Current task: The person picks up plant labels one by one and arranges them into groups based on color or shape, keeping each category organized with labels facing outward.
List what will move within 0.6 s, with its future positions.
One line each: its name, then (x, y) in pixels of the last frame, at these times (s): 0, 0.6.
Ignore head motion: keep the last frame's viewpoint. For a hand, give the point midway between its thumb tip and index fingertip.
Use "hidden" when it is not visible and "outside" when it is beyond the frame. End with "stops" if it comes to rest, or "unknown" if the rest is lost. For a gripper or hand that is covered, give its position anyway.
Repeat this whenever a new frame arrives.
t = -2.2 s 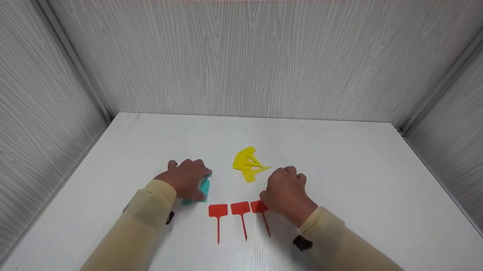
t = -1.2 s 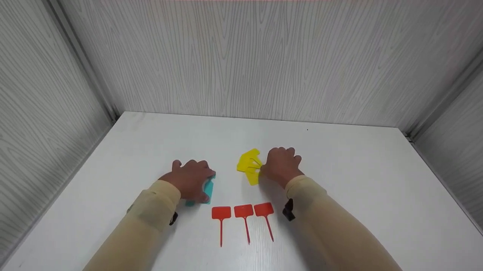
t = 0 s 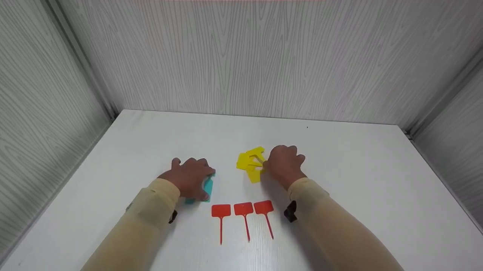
yellow T-shaped plant label: (259, 154) (272, 161)
right hand: (265, 160) (280, 169)

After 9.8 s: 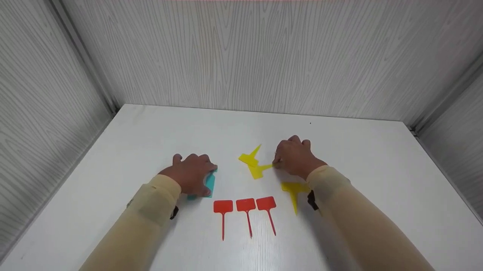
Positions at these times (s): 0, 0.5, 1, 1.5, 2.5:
yellow T-shaped plant label: (260, 169) (259, 169) (260, 169) (260, 169) (272, 169)
right hand: (271, 161) (271, 160) (271, 161) (274, 163) (290, 168)

